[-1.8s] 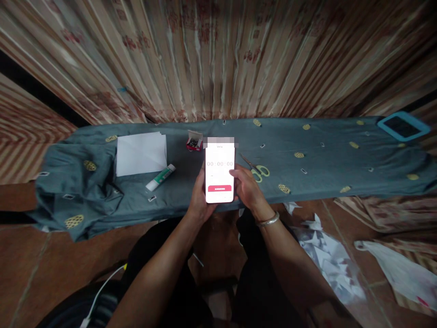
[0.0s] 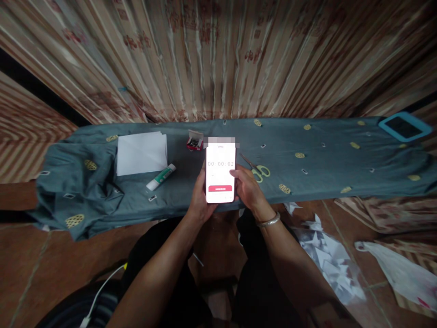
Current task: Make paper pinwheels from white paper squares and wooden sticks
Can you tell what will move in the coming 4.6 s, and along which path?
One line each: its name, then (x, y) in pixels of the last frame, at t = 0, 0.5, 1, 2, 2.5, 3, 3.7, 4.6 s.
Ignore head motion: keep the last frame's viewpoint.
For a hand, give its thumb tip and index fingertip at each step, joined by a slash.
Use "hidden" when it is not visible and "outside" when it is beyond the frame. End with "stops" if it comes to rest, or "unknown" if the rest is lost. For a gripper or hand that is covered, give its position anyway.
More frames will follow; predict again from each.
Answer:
smartphone: (221, 172) (213, 163) (221, 158) (331, 163) (339, 161) (347, 159) stops
bunch of wooden sticks: hidden hidden (207, 172) (207, 172) (207, 172) (207, 172) (211, 162) (204, 169)
left hand: (206, 169)/(219, 162) (199, 162)/(214, 156) (211, 161)/(227, 157) (253, 179)/(247, 172) (202, 171)/(196, 162) (179, 175)/(174, 164) (208, 178)/(210, 164) (199, 175)/(200, 163)
right hand: (229, 172)/(223, 171) (216, 180)/(233, 154) (216, 191)/(244, 162) (330, 176)/(351, 173) unknown

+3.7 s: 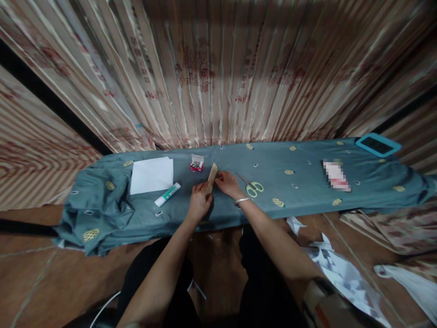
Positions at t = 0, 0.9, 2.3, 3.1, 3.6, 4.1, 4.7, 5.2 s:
bunch of wooden sticks: (211, 180) (206, 186) stops
left hand: (209, 194)/(210, 183) (201, 192)/(202, 182) (153, 182)/(155, 182) (150, 181)/(148, 181) (153, 184)/(155, 181) (155, 187)/(158, 185) (157, 189)/(161, 186) (155, 188)/(156, 180)
right hand: (217, 180)/(216, 177) (207, 181)/(207, 176) (207, 184)/(204, 180) (206, 184)/(203, 180) (206, 180)/(204, 178) (153, 207)/(156, 213) (164, 185)/(166, 187) (168, 183)/(170, 184)

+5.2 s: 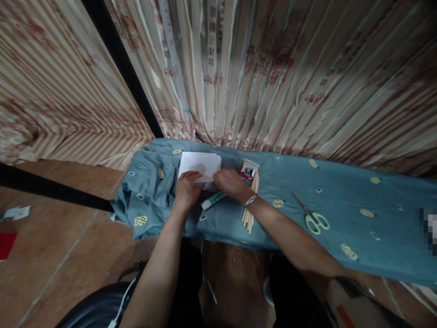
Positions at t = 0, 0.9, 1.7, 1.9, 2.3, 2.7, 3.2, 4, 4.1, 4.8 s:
white paper square: (199, 169) (277, 206) (291, 217) (290, 216) (291, 214) (297, 219) (285, 214) (279, 212) stops
green-handled scissors: (311, 217) (311, 217) (316, 217) (327, 215) stops
left hand: (201, 184)/(203, 175) (278, 230)/(281, 229) (294, 244)/(297, 241) (294, 243)/(296, 240) (298, 238)/(298, 237) (296, 245)/(297, 239) (284, 236)/(284, 221) (278, 240)/(283, 221) (278, 240)/(282, 221) (277, 240)/(278, 220)
right hand: (215, 182)/(216, 183) (302, 231)/(296, 226) (321, 223)/(315, 214) (328, 221)/(322, 211) (311, 238)/(302, 229) (317, 230)/(310, 228) (289, 207)/(282, 198) (277, 203)/(272, 193) stops

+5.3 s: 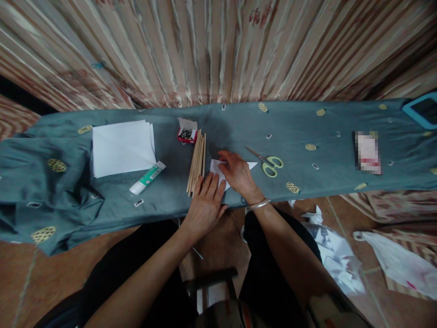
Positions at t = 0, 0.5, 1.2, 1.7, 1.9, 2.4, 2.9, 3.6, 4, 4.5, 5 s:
bunch of wooden sticks: (197, 162) (197, 162) (197, 162) (197, 162) (197, 162) (198, 154) (178, 148) (178, 156) stops
small red box of pins: (187, 132) (187, 132) (187, 132) (187, 132) (187, 132) (187, 132) (164, 132) (159, 130) stops
left hand: (225, 204)/(225, 182) (222, 206)/(227, 184) (222, 206)/(226, 185) (214, 207)/(222, 188) (207, 213)/(214, 196) (199, 174)/(205, 160) (181, 164)/(183, 148) (214, 205)/(221, 189) (203, 209)/(215, 198) (205, 209)/(213, 202) (202, 210)/(213, 202)
right hand: (222, 164)/(216, 154) (221, 167)/(218, 152) (259, 162)/(263, 144) (236, 187)/(225, 176) (237, 186)/(226, 176) (234, 186)/(224, 176) (235, 185)/(225, 176) (241, 180)/(234, 170) (252, 173)/(246, 164) (238, 195)/(226, 185) (258, 176)/(252, 166)

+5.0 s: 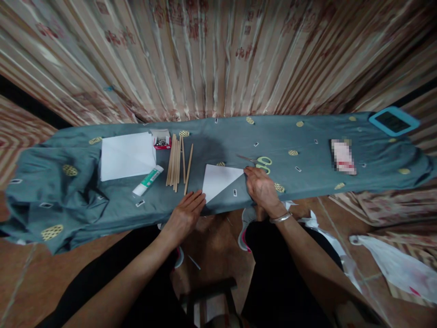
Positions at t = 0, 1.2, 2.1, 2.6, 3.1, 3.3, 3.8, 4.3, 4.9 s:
white paper square: (218, 179) (226, 186) (215, 149) (219, 174) (211, 173) (216, 177) (224, 186) (225, 182) (228, 182)
left hand: (197, 209)/(208, 203) (212, 212)/(222, 206) (197, 166)/(195, 156) (210, 176)/(207, 171) (207, 180)/(202, 171) (212, 184)/(204, 170) (202, 195)/(218, 190) (209, 191)/(213, 188) (215, 195)/(228, 183)
right hand: (248, 178)/(242, 170) (220, 170)/(214, 171) (234, 169)/(228, 167) (242, 172)/(239, 179) (226, 194)/(225, 173) (227, 193)/(219, 180) (231, 199)/(222, 194) (236, 191)/(234, 184) (240, 188)/(239, 178)

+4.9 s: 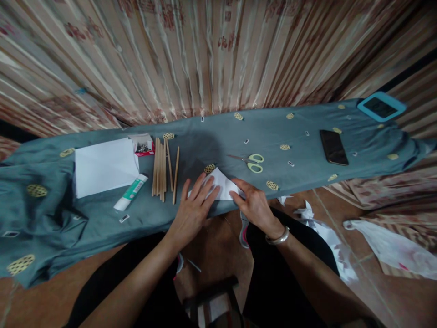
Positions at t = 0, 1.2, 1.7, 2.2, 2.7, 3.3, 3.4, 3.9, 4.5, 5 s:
right hand: (232, 192)/(230, 181) (232, 185)/(233, 189) (232, 185)/(233, 189) (231, 186)/(233, 189) (233, 185)/(233, 189) (235, 186)/(234, 191) (236, 187)/(234, 191) (234, 186)/(232, 188) (225, 205)/(221, 201) (231, 204)/(224, 197)

